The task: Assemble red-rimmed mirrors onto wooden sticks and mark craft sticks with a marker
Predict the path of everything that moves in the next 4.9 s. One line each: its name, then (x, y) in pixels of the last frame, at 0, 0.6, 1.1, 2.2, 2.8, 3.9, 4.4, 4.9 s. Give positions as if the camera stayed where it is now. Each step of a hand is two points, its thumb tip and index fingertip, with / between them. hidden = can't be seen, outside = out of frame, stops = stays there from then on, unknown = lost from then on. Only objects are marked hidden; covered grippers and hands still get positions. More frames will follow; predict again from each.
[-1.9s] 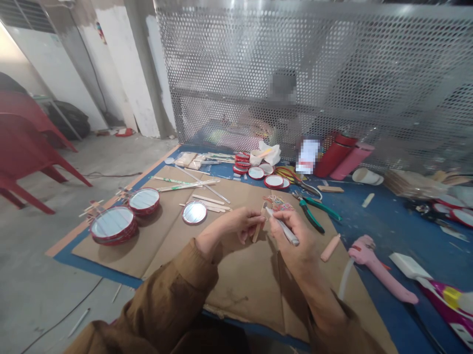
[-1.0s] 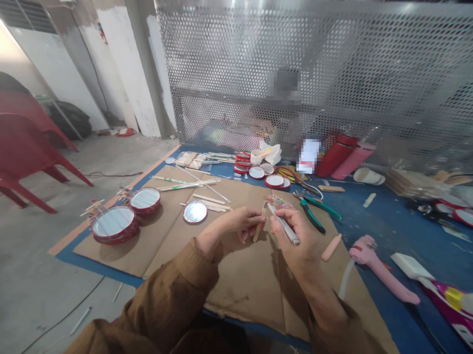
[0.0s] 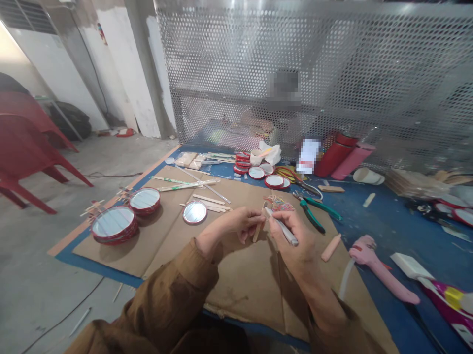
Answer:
wooden craft stick: (259, 226) (259, 226) (258, 226) (242, 195) (249, 203) (260, 211) stops
silver utility knife: (282, 227) (284, 228) (280, 227) (269, 228) (272, 231) stops
left hand: (266, 219)/(258, 228) (267, 220)/(259, 228) (266, 219)/(258, 228) (248, 195)/(246, 198) (253, 201)/(253, 204) (270, 210)/(267, 208) (271, 221)/(270, 212) (273, 218)/(271, 215)
right hand: (271, 219)/(272, 219) (272, 219)/(272, 219) (270, 219)/(271, 219) (275, 225)/(262, 220) (287, 211)/(282, 207) (314, 183)/(304, 190) (310, 184)/(306, 193) (294, 186)/(293, 198)

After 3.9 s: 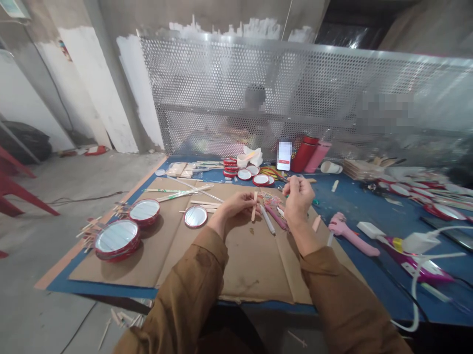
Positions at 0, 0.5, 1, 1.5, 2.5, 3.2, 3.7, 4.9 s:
white marker with red end: (283, 213) (283, 213) (283, 213) (283, 213) (283, 213) (293, 221) (288, 193) (273, 197)
left hand: (263, 203)/(260, 203) (265, 213)/(262, 206) (266, 211)/(264, 209) (268, 214)/(266, 209) (267, 212)/(261, 212) (262, 211)/(258, 214) (260, 209)/(257, 212) (265, 210)/(259, 212)
right hand: (294, 174)/(288, 181) (292, 176)/(289, 184) (279, 180)/(280, 191) (292, 175)/(292, 190) (281, 207)/(287, 215) (284, 212)/(286, 216) (282, 185)/(282, 183) (266, 192)/(268, 199)

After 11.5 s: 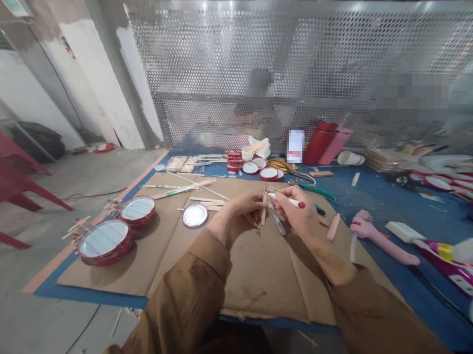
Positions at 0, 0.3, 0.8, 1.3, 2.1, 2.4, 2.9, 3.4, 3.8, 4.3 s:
white marker with red end: (287, 201) (284, 201) (284, 202) (287, 200) (299, 197) (297, 203) (297, 201) (286, 201) stops
right hand: (275, 192)/(277, 197) (272, 194)/(275, 199) (271, 194)/(275, 199) (275, 193)/(277, 197) (285, 192)/(286, 195) (297, 205)/(285, 199) (283, 194)/(284, 196) (272, 194)/(275, 199) stops

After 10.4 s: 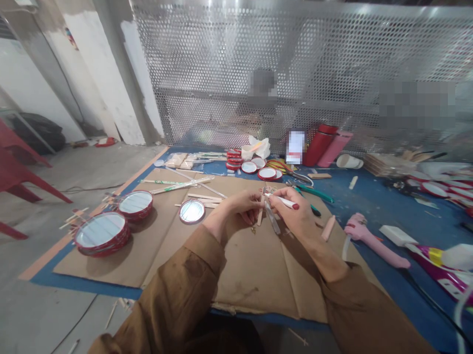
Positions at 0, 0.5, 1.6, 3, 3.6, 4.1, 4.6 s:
right hand: (269, 195)/(274, 199) (271, 195)/(274, 199) (271, 196)/(274, 200) (269, 196)/(272, 199) (270, 194)/(275, 198) (278, 187)/(274, 196) (277, 191)/(275, 197)

